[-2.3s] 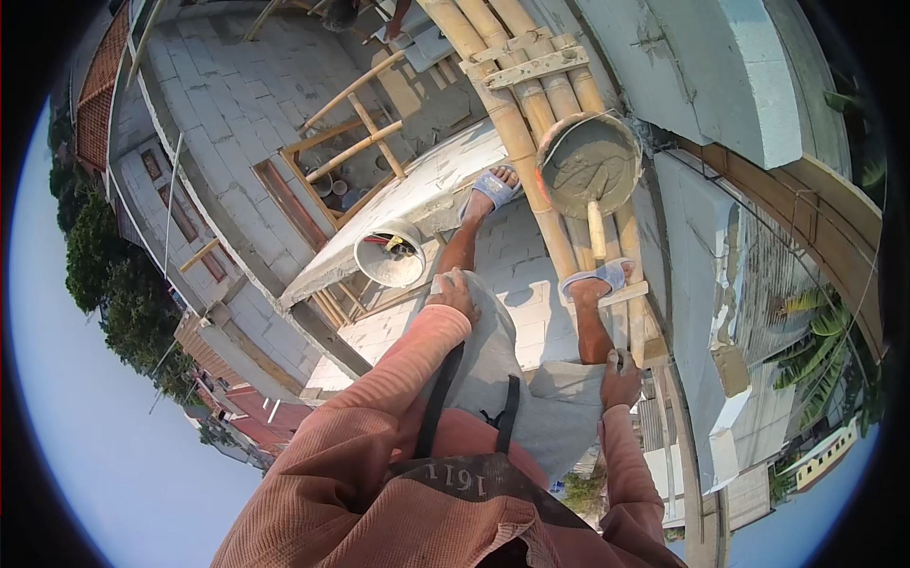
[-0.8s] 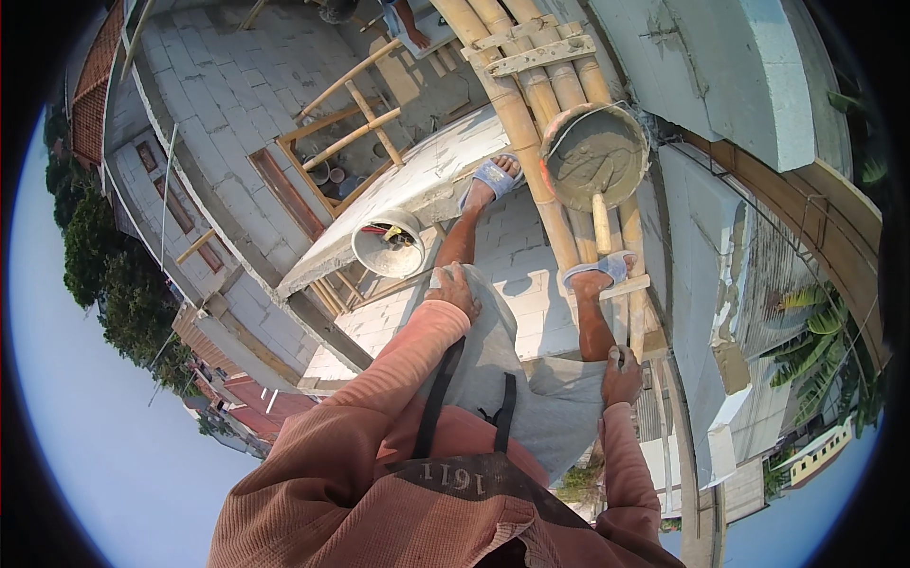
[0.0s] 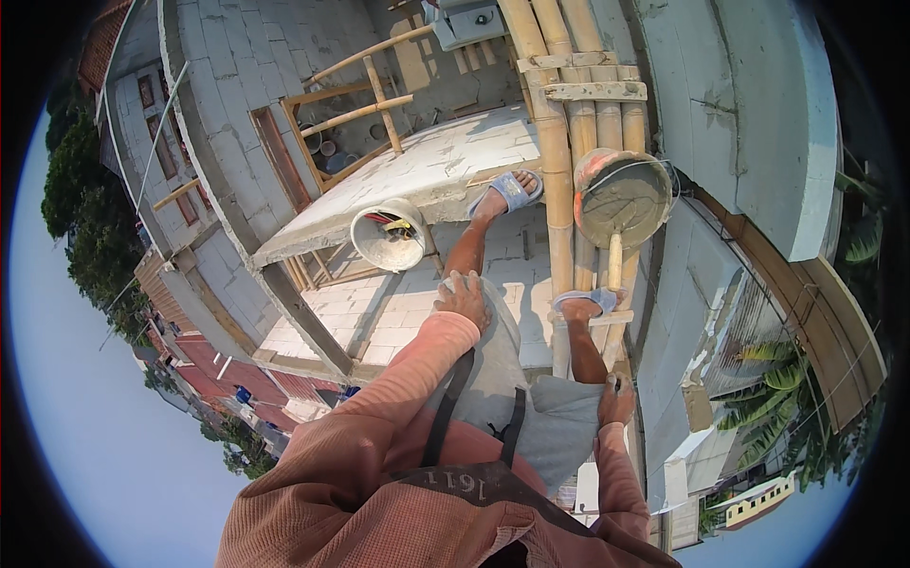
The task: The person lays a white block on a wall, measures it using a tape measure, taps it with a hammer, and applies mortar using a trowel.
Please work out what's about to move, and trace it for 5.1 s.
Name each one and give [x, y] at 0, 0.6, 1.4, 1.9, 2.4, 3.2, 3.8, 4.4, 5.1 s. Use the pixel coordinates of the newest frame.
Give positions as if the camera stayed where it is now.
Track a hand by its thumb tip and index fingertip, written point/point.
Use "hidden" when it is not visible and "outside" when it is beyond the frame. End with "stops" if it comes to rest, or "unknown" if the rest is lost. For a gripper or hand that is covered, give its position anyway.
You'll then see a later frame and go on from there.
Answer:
white concrete block: hidden hidden hidden hidden [397, 14] outside [427, 168] [559, 367] [626, 366]
left hand: [486, 313]/[469, 273] [478, 258]/[461, 241] [441, 119]/[431, 124] [424, 84]/[416, 95] [379, 73]/[401, 88] outside [368, 169]/[370, 162] [496, 417]/[436, 337] [556, 381]/[540, 361]
right hand: [610, 376]/[617, 373] [614, 377]/[620, 374] [531, 199]/[538, 186] [548, 98]/[585, 90] [543, 90]/[582, 79] [534, 307]/[558, 283] [559, 213]/[520, 203] [653, 356]/[583, 305] [681, 389]/[664, 357]

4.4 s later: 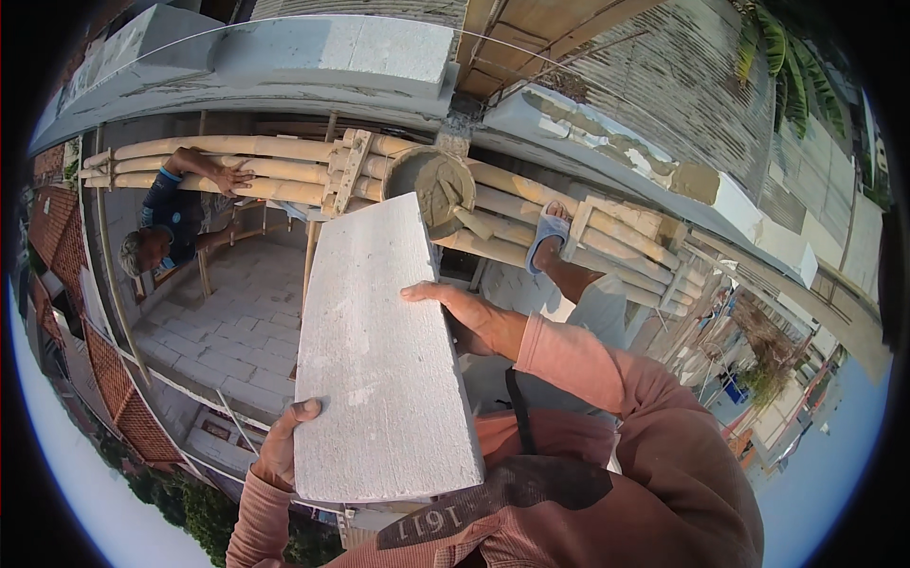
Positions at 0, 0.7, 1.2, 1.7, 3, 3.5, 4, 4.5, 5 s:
white concrete block: [381, 355] [513, 278] [554, 226] [590, 173] [597, 113] [600, 114] [588, 130] [623, 139] [615, 127]
left hand: [314, 406]/[335, 395] [461, 348]/[478, 339] [515, 227]/[549, 233] [547, 167]/[563, 165] [555, 123]/[589, 129] [556, 125]/[589, 129] [508, 121]/[513, 122] [523, 111]/[504, 97] [521, 97]/[495, 92]
right hand: [408, 291]/[403, 302] [524, 249]/[542, 230] [592, 287]/[599, 212] [632, 198]/[609, 158] [649, 169]/[637, 115] [653, 169]/[639, 118] [656, 173]/[638, 124] [628, 152]/[629, 112] [620, 141]/[616, 102]

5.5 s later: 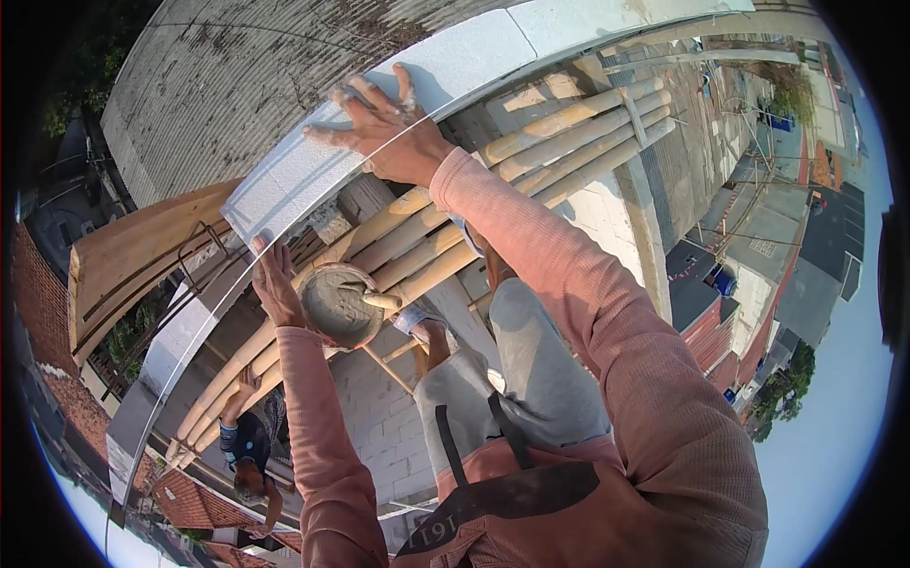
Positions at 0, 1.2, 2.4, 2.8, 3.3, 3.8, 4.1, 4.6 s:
white concrete block: [370, 121] [355, 134] [361, 131] [386, 129] [384, 134] [390, 137] [368, 135] [351, 152]
left hand: [255, 245]/[263, 234] [253, 246]/[257, 238] [266, 244]/[280, 233] [268, 256]/[274, 242] [267, 260]/[274, 247] [269, 260]/[277, 246] [267, 259]/[273, 246] [312, 273]/[336, 241]
right hand: [367, 147]/[310, 133] [535, 75]/[494, 20] [515, 84]/[494, 18] [438, 151]/[436, 91] [381, 120]/[378, 71] [384, 119]/[384, 71] [375, 119]/[370, 70] unknown

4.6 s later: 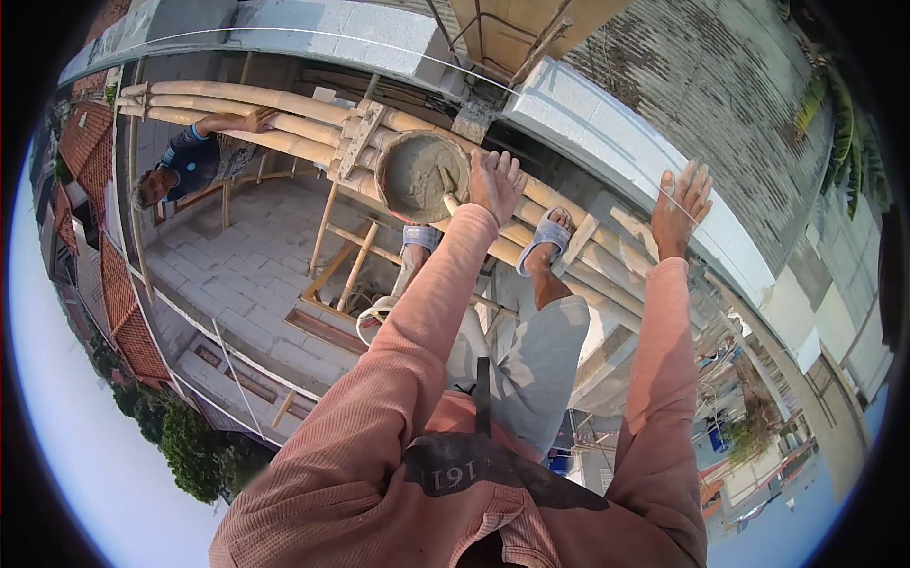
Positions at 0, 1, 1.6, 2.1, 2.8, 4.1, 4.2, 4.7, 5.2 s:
white tool bucket: [375, 322] [375, 322] [388, 322] [390, 328] [330, 266] [515, 286] [552, 284] [617, 282] [613, 282]
yellow-handled claw hammer: hidden [385, 318] [385, 318] [385, 318] [388, 265] [510, 387] [513, 398] [446, 397] [466, 392]
left hand: [473, 145]/[498, 149] [479, 250]/[506, 256] [410, 311]/[401, 321] [383, 343]/[394, 348] [316, 306]/[325, 301] [529, 348]/[538, 328] [578, 352]/[584, 333] [626, 286]/[630, 273] [627, 276]/[628, 266]

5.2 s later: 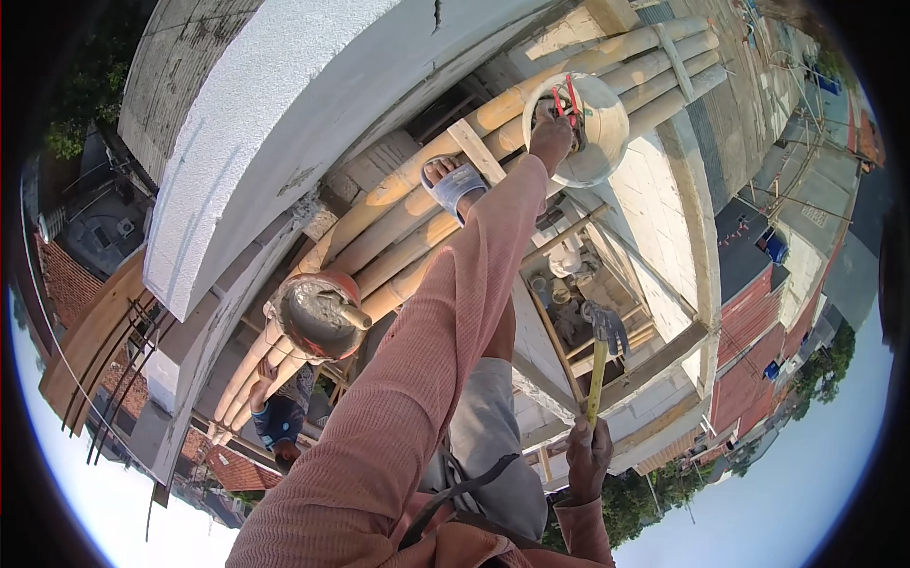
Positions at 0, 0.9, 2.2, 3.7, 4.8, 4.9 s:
yellow-handled claw hammer: [599, 366] [273, 328] [444, 37] [605, 140] [564, 143] [564, 143]
left hand: [563, 115]/[553, 103] [292, 153]/[194, 129] [292, 166]/[201, 131] [276, 176]/[176, 145] [423, 437]/[394, 419] [442, 448]/[415, 428]
right hand: [590, 421]/[578, 431] [286, 392]/[283, 361] [428, 172]/[444, 185] [596, 138]/[593, 149] [364, 306]/[364, 287] [360, 314]/[355, 297]

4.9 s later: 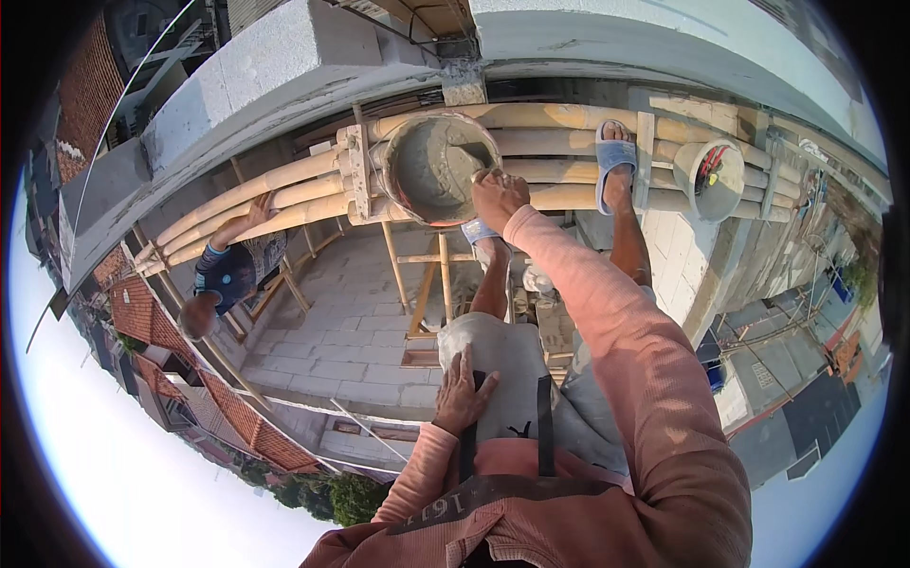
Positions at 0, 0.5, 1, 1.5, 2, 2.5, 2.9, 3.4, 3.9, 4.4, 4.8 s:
wooden-handled trowel: [475, 163] [459, 180] [479, 193] [821, 141] [820, 124] [669, 79] [684, 23] [793, 102] [478, 188] [463, 185] [531, 183]
left hand: [495, 375]/[462, 343] [493, 373]/[463, 346] [483, 367]/[456, 337] [482, 353]/[454, 324] [485, 353]/[455, 326] [484, 357]/[456, 328] [483, 359]/[456, 331] [479, 358]/[453, 331] [487, 361]/[460, 335] [495, 365]/[466, 341] [499, 360]/[469, 333]
right hand: [487, 194]/[490, 176] [490, 211]/[496, 192] [539, 235]/[538, 201] [792, 188]/[785, 175] [784, 119]/[807, 129] [627, 144]/[662, 129] [634, 98]/[625, 75] [783, 135]/[757, 108] [497, 242]/[501, 237] [500, 229]/[506, 209] [590, 244]/[572, 228]

